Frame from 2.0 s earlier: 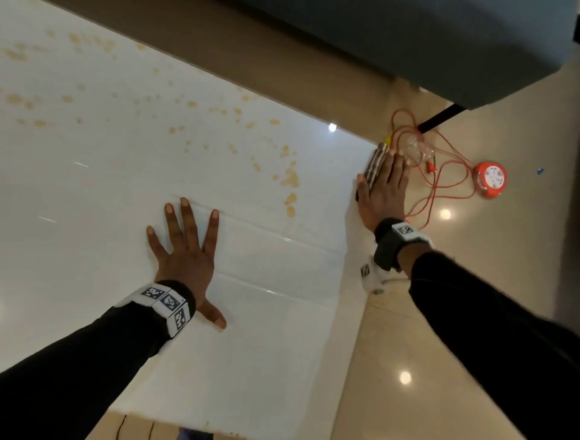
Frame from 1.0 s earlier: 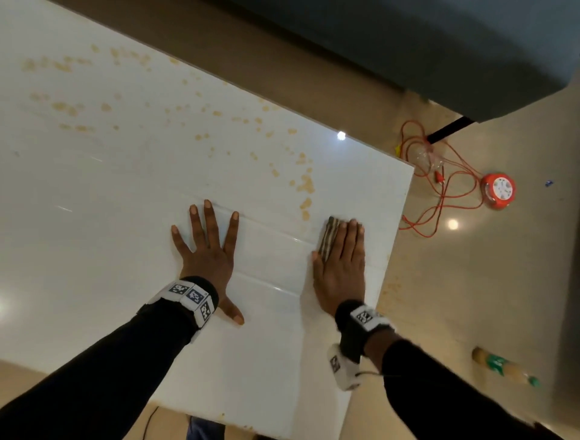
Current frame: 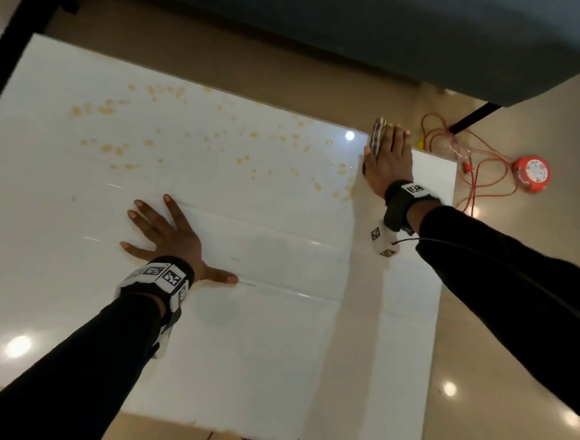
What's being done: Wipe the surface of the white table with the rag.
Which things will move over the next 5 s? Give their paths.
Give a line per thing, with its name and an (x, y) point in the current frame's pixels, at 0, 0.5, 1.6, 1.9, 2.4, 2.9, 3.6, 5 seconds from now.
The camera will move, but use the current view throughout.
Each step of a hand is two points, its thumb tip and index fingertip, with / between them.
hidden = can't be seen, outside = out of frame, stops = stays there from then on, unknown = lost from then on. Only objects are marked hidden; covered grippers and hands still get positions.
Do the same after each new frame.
brown checkered rag: (382, 140) (396, 178) (329, 233) (338, 129) (311, 176) (288, 216) (276, 203) (253, 154)
left hand: (243, 282)/(163, 199) (243, 278)/(158, 197) (247, 273)/(154, 197) (246, 273)/(155, 199) (245, 273)/(156, 200) (244, 269)/(152, 199) (245, 267)/(155, 200) (84, 211)/outside
right hand: (374, 144)/(387, 140) (380, 190)/(399, 171) (313, 249)/(333, 219) (327, 140)/(350, 126) (295, 190)/(317, 166) (270, 232)/(296, 205) (261, 219)/(285, 190) (233, 168)/(264, 146)

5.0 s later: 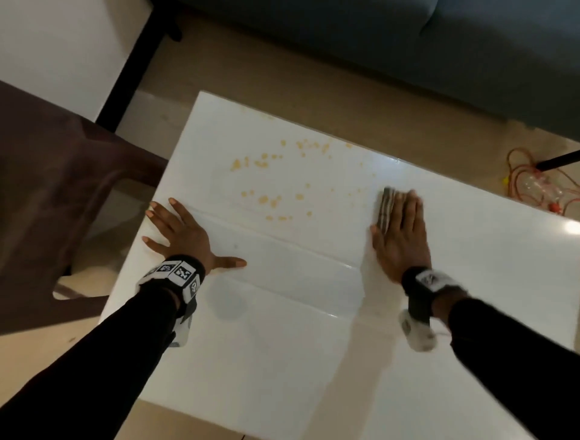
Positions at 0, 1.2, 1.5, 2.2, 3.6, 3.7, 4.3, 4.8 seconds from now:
brown checkered rag: (391, 210) (352, 244) (363, 158) (351, 146) (311, 140) (314, 135) (292, 127) (266, 159)
left hand: (253, 261)/(168, 205) (252, 264)/(171, 202) (251, 264)/(171, 204) (251, 253)/(163, 201) (252, 255)/(167, 200) (253, 254)/(167, 202) (251, 255)/(170, 202) (212, 259)/(137, 195)
right hand: (374, 223)/(398, 200) (339, 264)/(359, 233) (347, 174)/(373, 160) (331, 161)/(361, 150) (296, 156)/(322, 139) (298, 147)/(325, 131) (277, 143)/(304, 123) (248, 175)/(275, 156)

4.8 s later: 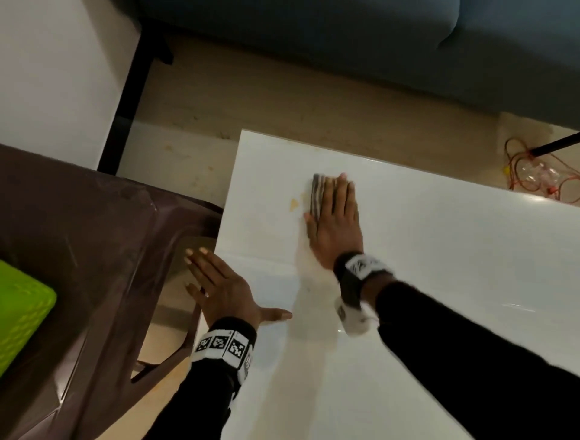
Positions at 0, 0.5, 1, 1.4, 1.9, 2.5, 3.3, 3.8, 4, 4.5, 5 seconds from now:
brown checkered rag: (323, 195) (305, 257) (290, 237) (302, 138) (276, 180) (225, 188) (232, 154) (405, 169) (505, 190) outside (387, 266)
left hand: (298, 313)/(199, 254) (278, 317)/(210, 256) (273, 323)/(204, 250) (271, 322)/(195, 246) (269, 323)/(198, 249) (270, 323)/(208, 258) (269, 325)/(196, 249) (407, 345)/(363, 248) (460, 344)/(395, 248) unknown
right hand: (309, 216)/(329, 190) (292, 281)/(310, 243) (280, 255)/(299, 219) (289, 151)/(316, 136) (261, 198)/(283, 168) (229, 212)/(228, 176) (231, 172)/(237, 139) (397, 183)/(406, 158) (504, 203)/(503, 184) outside (389, 302)/(394, 259)

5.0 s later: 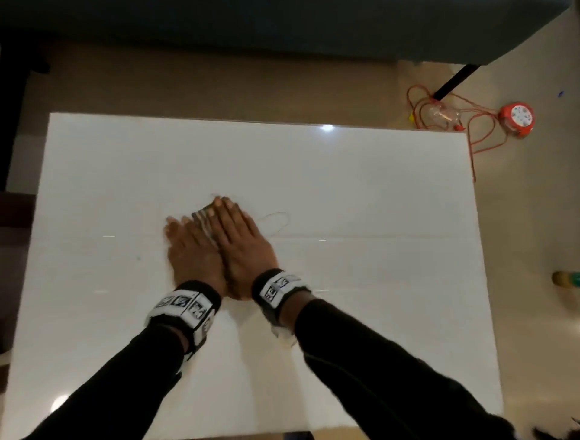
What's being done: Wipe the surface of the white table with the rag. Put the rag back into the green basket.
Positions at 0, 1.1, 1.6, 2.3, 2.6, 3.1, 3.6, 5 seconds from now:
brown checkered rag: (211, 220) (212, 264) (42, 370) (270, 361) (27, 411) (343, 384) (472, 402) hidden
left hand: (247, 280)/(182, 220) (166, 375)/(103, 290) outside/(15, 365) (35, 439)/outside (10, 405)/(3, 369) (258, 402)/(245, 354) outside/(342, 390) unknown
right hand: (222, 255)/(219, 211) (204, 287)/(222, 251) (61, 400)/(48, 356) (257, 381)/(288, 355) outside/(17, 409) (344, 419)/(352, 378) (443, 429)/(482, 414) unknown

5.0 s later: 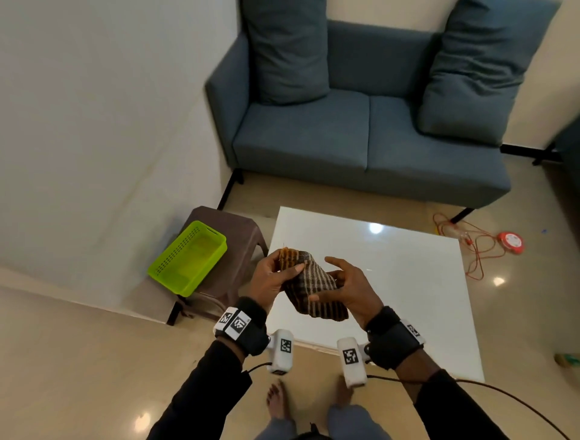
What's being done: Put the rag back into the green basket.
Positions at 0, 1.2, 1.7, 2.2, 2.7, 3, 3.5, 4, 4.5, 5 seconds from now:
brown checkered rag: (311, 285) (392, 218) (346, 225) (341, 216) (339, 206) (337, 187) (268, 245) (185, 250) (193, 260) (193, 259)
left hand: (300, 269)/(300, 258) (392, 220)/(375, 205) (353, 214)/(335, 204) (332, 220)/(330, 206) (325, 212)/(322, 204) (316, 196)/(310, 177) (260, 243)/(252, 232) (179, 253)/(172, 249) (180, 272)/(174, 265) (184, 273)/(185, 264)
right hand: (311, 296)/(324, 260) (400, 192)/(392, 190) (367, 224)/(364, 215) (354, 230)/(353, 217) (361, 205)/(354, 201) (356, 201)/(352, 183) (281, 249)/(279, 235) (203, 251)/(195, 238) (202, 250)/(200, 247) (204, 254)/(201, 248)

